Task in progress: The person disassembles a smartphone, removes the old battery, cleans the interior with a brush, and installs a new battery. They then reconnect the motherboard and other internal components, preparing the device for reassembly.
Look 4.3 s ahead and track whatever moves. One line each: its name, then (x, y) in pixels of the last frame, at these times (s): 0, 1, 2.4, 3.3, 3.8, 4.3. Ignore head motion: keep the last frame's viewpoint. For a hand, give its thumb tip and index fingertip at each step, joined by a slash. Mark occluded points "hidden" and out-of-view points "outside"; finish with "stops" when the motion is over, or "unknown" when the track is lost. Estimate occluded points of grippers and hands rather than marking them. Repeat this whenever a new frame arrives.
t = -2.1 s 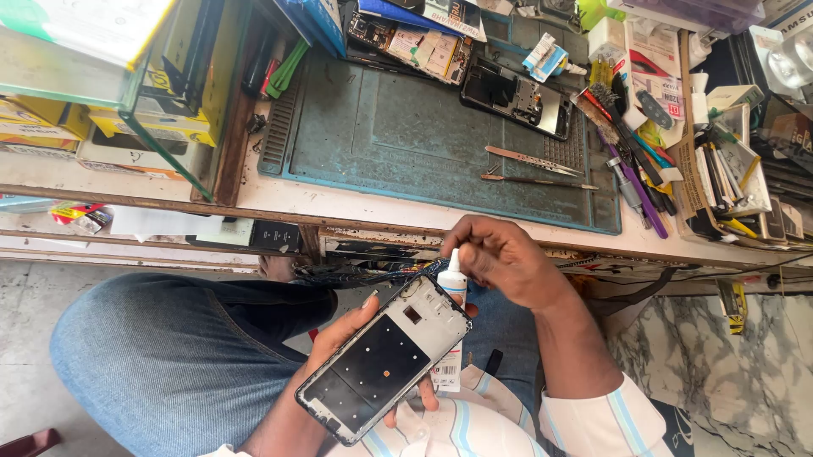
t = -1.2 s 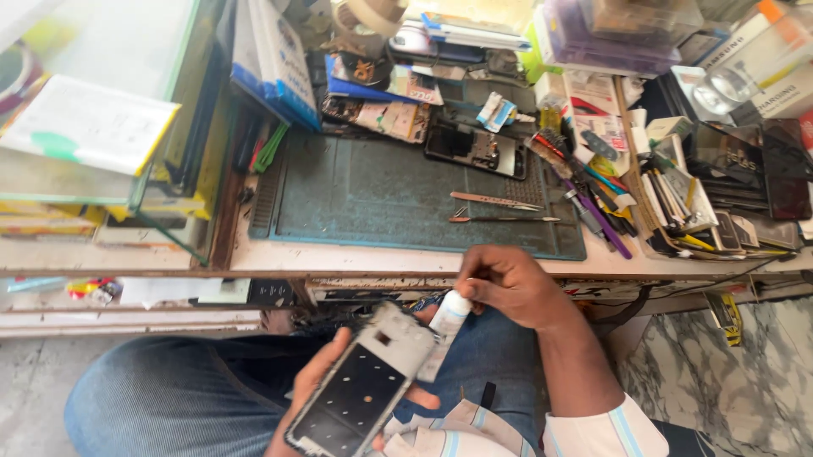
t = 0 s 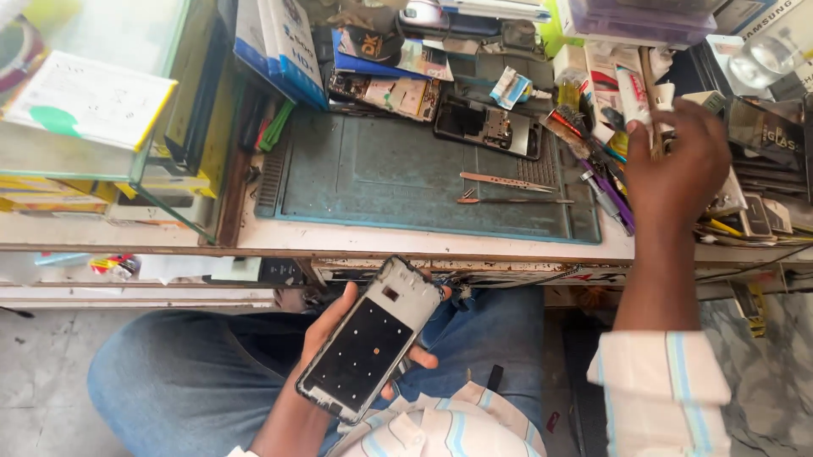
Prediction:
phone mid-frame, grey and black: (370, 338) (336, 298) (369, 307) (379, 315) stops
thin metal pry tool: (517, 201) (520, 202) (457, 286) (448, 286) (446, 284) (456, 283)
left hand: (347, 282)/(419, 282) (299, 250)/(358, 216) (319, 279)/(353, 234) (330, 304)/(374, 294) (328, 291)/(372, 252) (331, 295)/(393, 278)
right hand: (642, 134)/(655, 130) (537, 213)/(534, 198) (416, 270)/(420, 260) (409, 267)/(415, 259) (413, 272)/(415, 264) (420, 266)/(424, 265)

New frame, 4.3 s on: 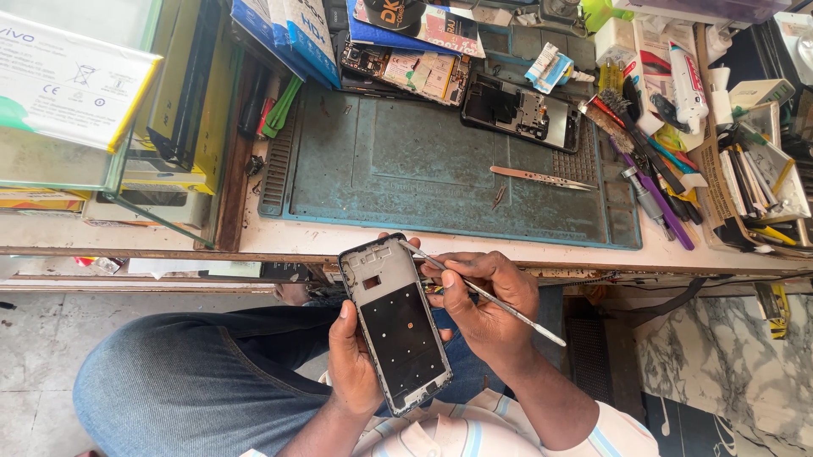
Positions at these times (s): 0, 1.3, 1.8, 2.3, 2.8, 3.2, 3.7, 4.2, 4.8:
phone mid-frame, grey and black: (396, 324) (405, 323) (406, 327) (404, 328) (402, 329) (401, 329) (412, 348) (367, 330) (372, 351)
thin metal pry tool: (483, 293) (465, 306) (455, 311) (455, 320) (453, 336) (452, 341) (486, 282) (522, 266) (529, 304)
left hand: (344, 302)/(412, 284) (357, 306)/(405, 297) (359, 303)/(410, 297) (361, 300)/(404, 266) (362, 297)/(398, 249) (361, 298)/(398, 247) (389, 293)/(455, 317) (325, 278)/(404, 235) (330, 301)/(410, 244)
right hand: (447, 277)/(450, 275) (423, 295)/(433, 284) (411, 304)/(418, 289) (409, 310)/(418, 294) (408, 318)/(415, 300) (411, 321)/(417, 305) (449, 266)/(452, 252) (492, 257)/(496, 244) (503, 285)/(513, 277)

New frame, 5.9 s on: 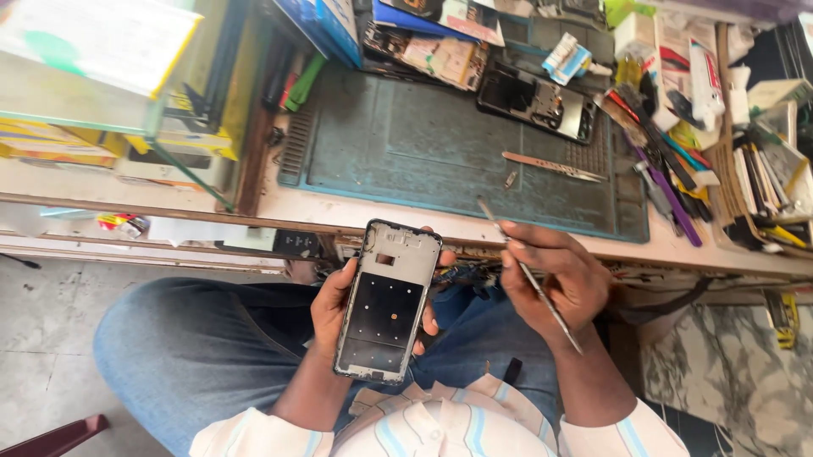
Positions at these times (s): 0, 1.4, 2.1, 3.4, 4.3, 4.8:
thin metal pry tool: (530, 275) (616, 263) (645, 281) (653, 293) (720, 267) (645, 129)
left hand: (351, 256)/(425, 238) (347, 254)/(414, 228) (349, 253)/(409, 227) (351, 252)/(410, 223) (351, 251)/(409, 221) (354, 250)/(416, 228)
right hand: (503, 253)/(515, 247) (600, 233)/(613, 229) (627, 253)/(640, 249) (631, 260)/(637, 257) (685, 238)/(695, 228) (598, 139)/(644, 156)

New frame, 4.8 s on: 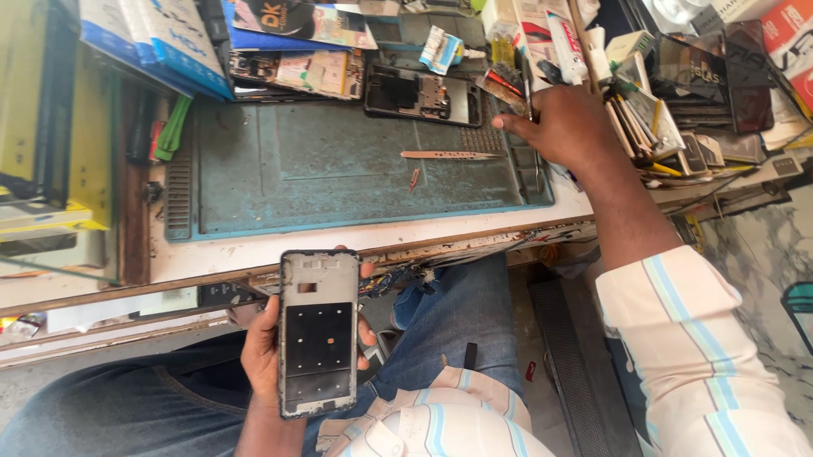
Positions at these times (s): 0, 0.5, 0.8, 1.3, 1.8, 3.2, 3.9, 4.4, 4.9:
phone mid-frame, grey and black: (319, 333) (332, 340) (357, 362) (363, 368) (335, 306) (309, 311) (310, 322) (303, 363) (302, 353)
thin metal pry tool: (531, 108) (517, 149) stops
left hand: (274, 296)/(336, 256) (293, 293)/(358, 250) (331, 304)/(395, 293) (274, 289)/(399, 296) (299, 396)/(304, 255) (234, 343)/(278, 252) (223, 347)/(283, 258) (204, 368)/(306, 274) (203, 357)/(298, 270)
right hand: (495, 125)/(540, 131) (493, 134)/(513, 125) (431, 336)/(367, 223) (417, 365)/(372, 284) (395, 342)/(403, 210) (489, 217)/(474, 232) (474, 223)/(451, 232) (457, 235)/(448, 239) (453, 231)/(446, 242)

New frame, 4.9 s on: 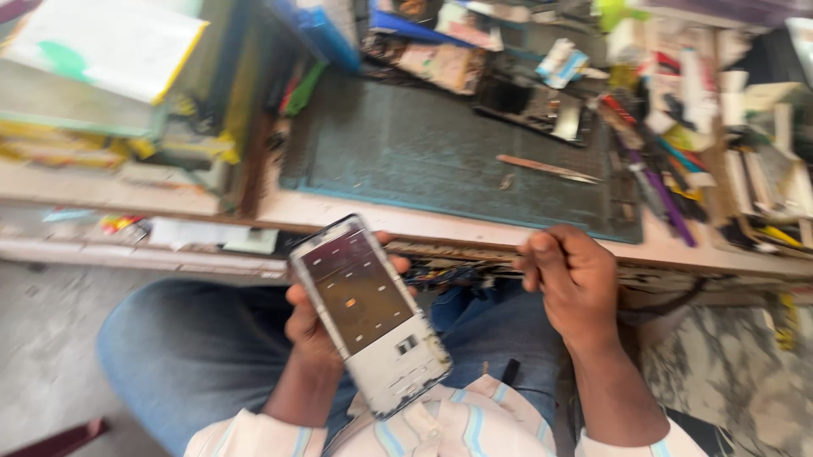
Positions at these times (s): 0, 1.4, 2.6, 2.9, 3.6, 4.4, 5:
phone mid-frame, grey and black: (370, 315) (376, 296) (367, 319) (381, 306) (434, 232) (392, 235) (376, 227)
replacement phone screen with orange flex cable: hidden outside (464, 182) (464, 189) (518, 126) (555, 98) (590, 137)
left hand: (290, 293)/(379, 237) (308, 274)/(379, 234) (302, 270)/(390, 237) (322, 255)/(388, 227) (373, 171)/(423, 164) (340, 211)/(401, 163) (316, 233)/(366, 149)
right hand: (537, 239)/(524, 249) outside (487, 189)/(485, 193) (476, 208)/(477, 209) (535, 163)/(517, 93) (538, 162)/(569, 61) (570, 208)/(583, 110)

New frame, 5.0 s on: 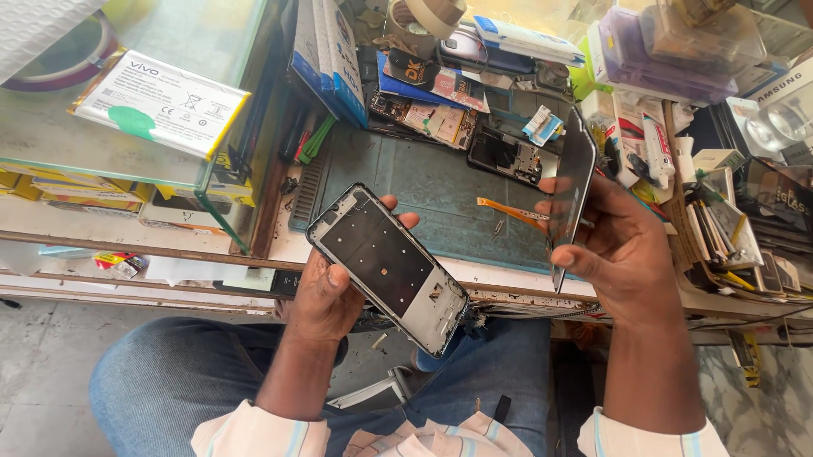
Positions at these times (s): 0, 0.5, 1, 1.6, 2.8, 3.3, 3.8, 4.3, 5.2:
replacement phone screen with orange flex cable: (572, 197) (517, 261) (490, 277) (485, 279) (419, 255) (418, 256) (410, 254) (405, 259) (396, 263)
left hand: (340, 275)/(376, 198) (353, 285)/(371, 196) (364, 290)/(379, 200) (370, 298)/(386, 205) (395, 283)/(403, 218) (396, 279)/(404, 214) (391, 280)/(400, 210) (389, 284)/(398, 208) (360, 251)/(382, 209)
right hand: (558, 255)/(564, 173) (523, 332)/(524, 223) (498, 347)/(501, 230) (491, 351)/(508, 211) (431, 321)/(435, 221) (424, 321)/(427, 227) (419, 322)/(423, 232) (414, 326)/(418, 237) (510, 344)/(450, 243)

